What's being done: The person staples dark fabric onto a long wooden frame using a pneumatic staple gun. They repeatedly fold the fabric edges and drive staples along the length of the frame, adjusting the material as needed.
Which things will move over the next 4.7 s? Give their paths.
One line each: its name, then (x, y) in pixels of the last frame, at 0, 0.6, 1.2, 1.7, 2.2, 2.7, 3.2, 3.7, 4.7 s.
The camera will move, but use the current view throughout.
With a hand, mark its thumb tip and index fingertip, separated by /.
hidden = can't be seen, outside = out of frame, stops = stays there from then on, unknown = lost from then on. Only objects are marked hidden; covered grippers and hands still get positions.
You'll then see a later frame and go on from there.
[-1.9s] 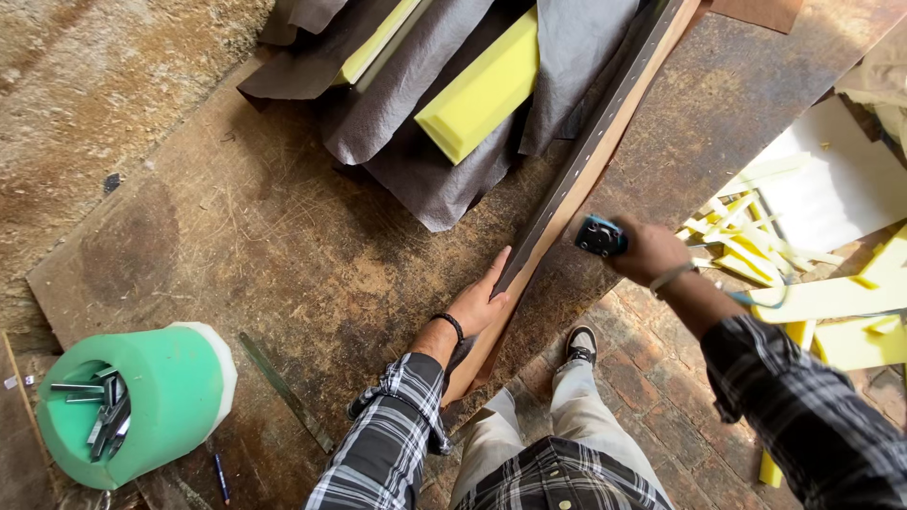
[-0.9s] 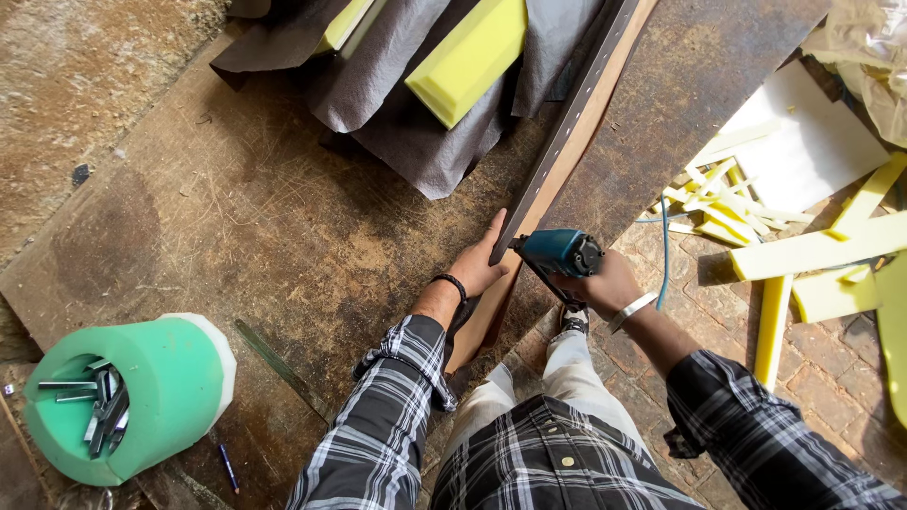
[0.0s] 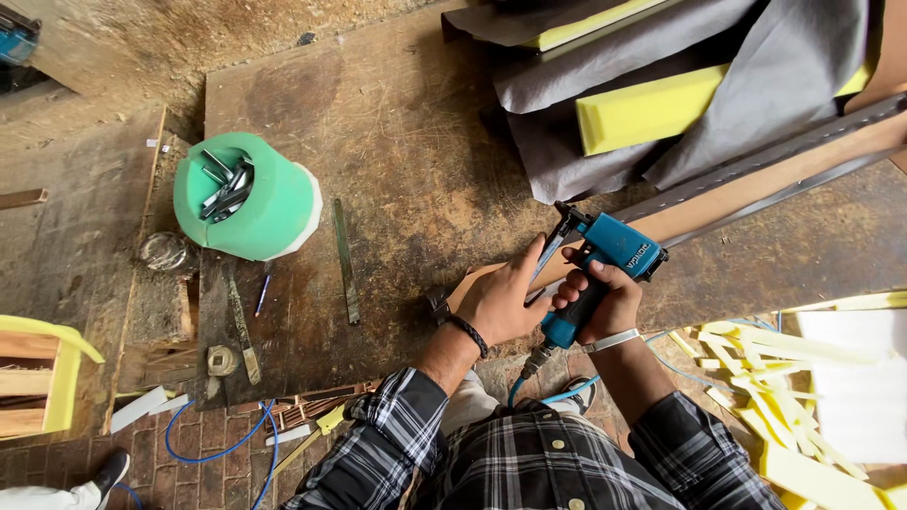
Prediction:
blue pneumatic staple gun: (602, 262) (505, 240) (460, 252) (479, 268) (615, 286) (623, 276) (592, 272) (619, 307) (661, 283)
long wooden frame wrapped in dark fabric: (737, 191) (737, 191) (737, 191) (737, 191) (737, 191) (737, 191) (700, 185) (687, 206) (661, 236)
strip of metal staples: hidden hidden (234, 128) (398, 214) hidden hidden hidden hidden hidden
left hand: (539, 293)/(533, 232) (430, 251)/(424, 226) (250, 129)/(247, 124) (405, 198)/(414, 188) (451, 263)/(473, 268) (552, 256)/(570, 291) (505, 269)/(492, 249) (477, 279)/(463, 253) (544, 256)/(561, 235)
right hand: (592, 265)/(563, 252) (493, 236)/(478, 226) (443, 243)/(434, 231) (468, 270)/(451, 252) (618, 291)/(594, 266) (623, 277)/(590, 264) (580, 292)/(581, 281) (610, 324)/(606, 286) (607, 269)/(593, 266)

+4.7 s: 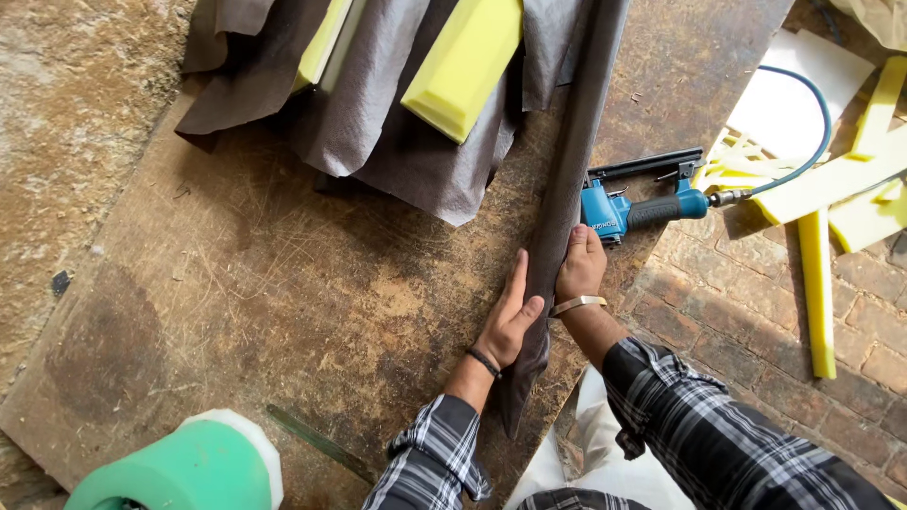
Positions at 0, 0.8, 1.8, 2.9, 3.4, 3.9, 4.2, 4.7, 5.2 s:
blue pneumatic staple gun: (635, 201) (617, 215) (577, 249) (635, 200) (635, 200) (635, 200) (627, 196) (570, 277) (552, 316)
long wooden frame wrapped in dark fabric: (578, 149) (568, 113) (573, 116) (563, 161) (571, 167) (562, 137) (568, 129) (564, 118) (568, 120)
left hand: (539, 303)/(521, 254) (538, 280)/(517, 217) (526, 281)/(510, 216) (508, 310)/(507, 278) (535, 356)/(510, 297) (512, 340)/(491, 289) (506, 333)/(489, 280) (501, 328)/(482, 278) (502, 329)/(483, 275)
right hand: (578, 231)/(561, 237) (602, 270)/(616, 198) (582, 273)/(596, 261) (539, 320)/(524, 330) (539, 313)/(528, 322) (528, 307)/(523, 312) (620, 238)/(640, 171) (586, 302)/(598, 296) (570, 335)/(586, 326)

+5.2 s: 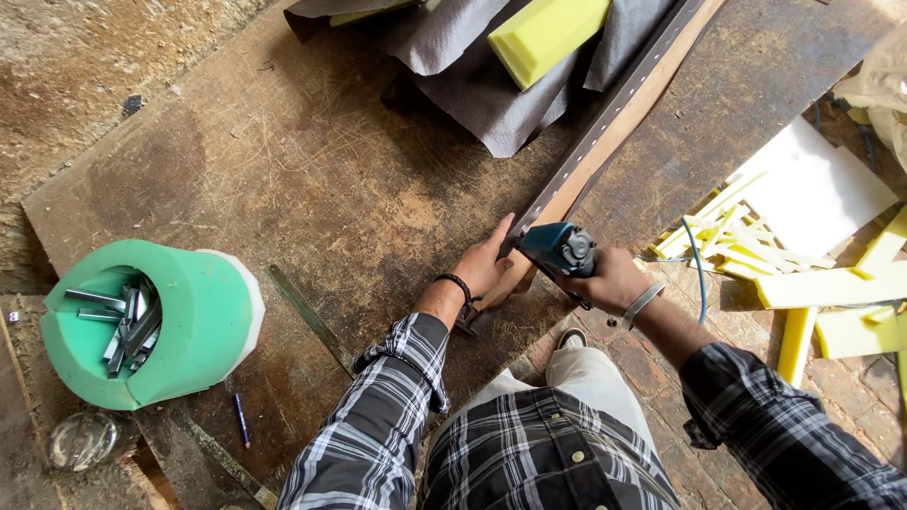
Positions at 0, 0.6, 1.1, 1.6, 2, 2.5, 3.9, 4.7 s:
blue pneumatic staple gun: (558, 252) (545, 268) (518, 295) (516, 314) (509, 305) (561, 270) (634, 187) (634, 187)
long wooden frame wrapped in dark fabric: (624, 113) (609, 124) (594, 137) (586, 149) (583, 145) (588, 146) (795, 98) (790, 74)
left hand: (508, 265)/(509, 212) (498, 313)/(478, 254) (481, 313)/(467, 281) (482, 313)/(464, 275) (483, 313)/(467, 277) (481, 313)/(466, 274) (469, 269)/(410, 259) (737, 249)/(694, 191)
right hand: (567, 282)/(582, 283) (548, 299)/(569, 302) (526, 329)/(549, 327) (520, 343)/(547, 342) (513, 337)/(538, 338) (558, 301)/(577, 295) (749, 112)/(753, 79) (843, 5)/(809, 25)

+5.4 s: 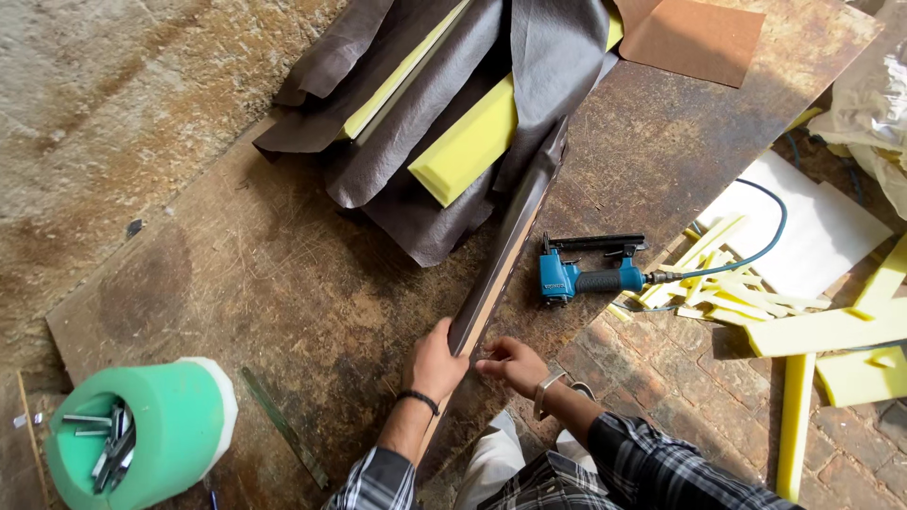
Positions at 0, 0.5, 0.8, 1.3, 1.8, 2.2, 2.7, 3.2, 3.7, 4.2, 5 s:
blue pneumatic staple gun: (584, 271) (584, 271) (584, 271) (584, 271) (584, 271) (580, 254) (546, 220) (533, 250) (595, 222) stops
long wooden frame wrapped in dark fabric: (461, 347) (467, 301) (471, 312) (476, 311) (466, 308) (466, 312) (462, 322) (460, 326) (520, 229) (492, 299) (481, 310)
left hand: (471, 356)/(455, 322) (478, 287)/(474, 244) (487, 306)/(478, 264) (500, 242)/(504, 217) (505, 251)/(499, 213) (501, 254)/(496, 205) (498, 255)/(494, 206) (497, 260)/(495, 204) (533, 224)/(525, 178) (513, 231)/(519, 221) (511, 265)/(503, 223)
right hand: (487, 347)/(488, 344) (491, 275)/(486, 280) (529, 257)/(516, 267) (546, 238)/(535, 243) (520, 226)/(517, 233) (578, 294)/(580, 226) (555, 244)/(570, 242) (541, 270)/(560, 271) (546, 246)/(551, 235) (544, 245)/(531, 254) (534, 237)/(535, 244)

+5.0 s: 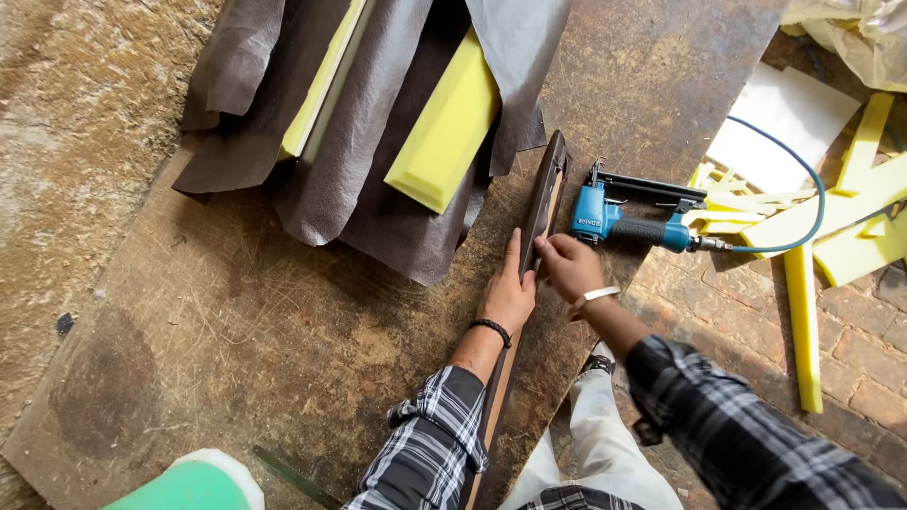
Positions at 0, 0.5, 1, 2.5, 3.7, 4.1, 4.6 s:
blue pneumatic staple gun: (628, 213) (595, 221) (578, 245) (603, 231) (625, 198) (625, 198) (631, 204)
long wooden frame wrapped in dark fabric: (510, 340) (508, 334) (508, 336) (530, 277) (540, 271) (552, 260) (541, 276)
left hand: (531, 281)/(511, 234) (522, 279)/(505, 230) (524, 289)/(508, 233) (530, 277)/(510, 227) (520, 324)/(512, 288) (563, 297)/(535, 244) (535, 310)/(518, 255)
right hand: (550, 242)/(550, 248) (592, 248)/(604, 219) (573, 267)/(600, 265) (607, 257)/(612, 218) (563, 275)/(549, 285) (565, 276)/(549, 284) (597, 248)/(619, 195)

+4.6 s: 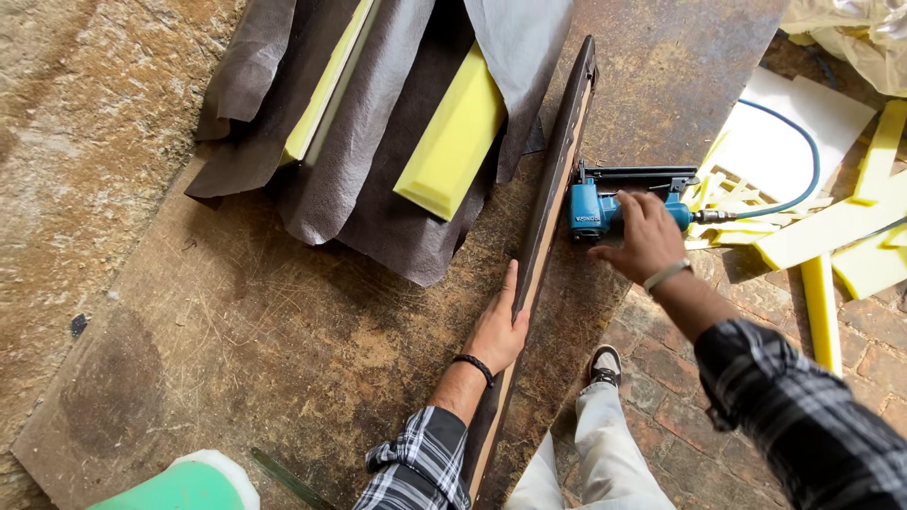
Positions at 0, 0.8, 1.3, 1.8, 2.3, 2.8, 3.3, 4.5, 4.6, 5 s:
blue pneumatic staple gun: (621, 204) (578, 267) (576, 279) (638, 206) (638, 206) (638, 206) (631, 212) (566, 285) (563, 296) (616, 228)
long wooden frame wrapped in dark fabric: (531, 276) (527, 291) (530, 285) (553, 195) (547, 243) (550, 214) (532, 245) (538, 251) (538, 245) (541, 232)
left hand: (526, 310)/(508, 255) (524, 313)/(505, 257) (526, 312)/(508, 251) (565, 232)/(535, 184) (533, 257)/(522, 230) (566, 265)/(542, 219) (526, 308)/(502, 252) (527, 304)/(505, 244) (526, 304)/(504, 243) (534, 287)/(514, 226)
right hand: (589, 249)/(611, 195) (582, 291)/(596, 283) (586, 300)/(597, 281) (576, 264)/(571, 265) (561, 270)/(549, 281) (553, 266)/(543, 276) (611, 255)/(624, 190) (563, 306)/(591, 299) (563, 314)/(590, 308) (612, 246)/(617, 217)

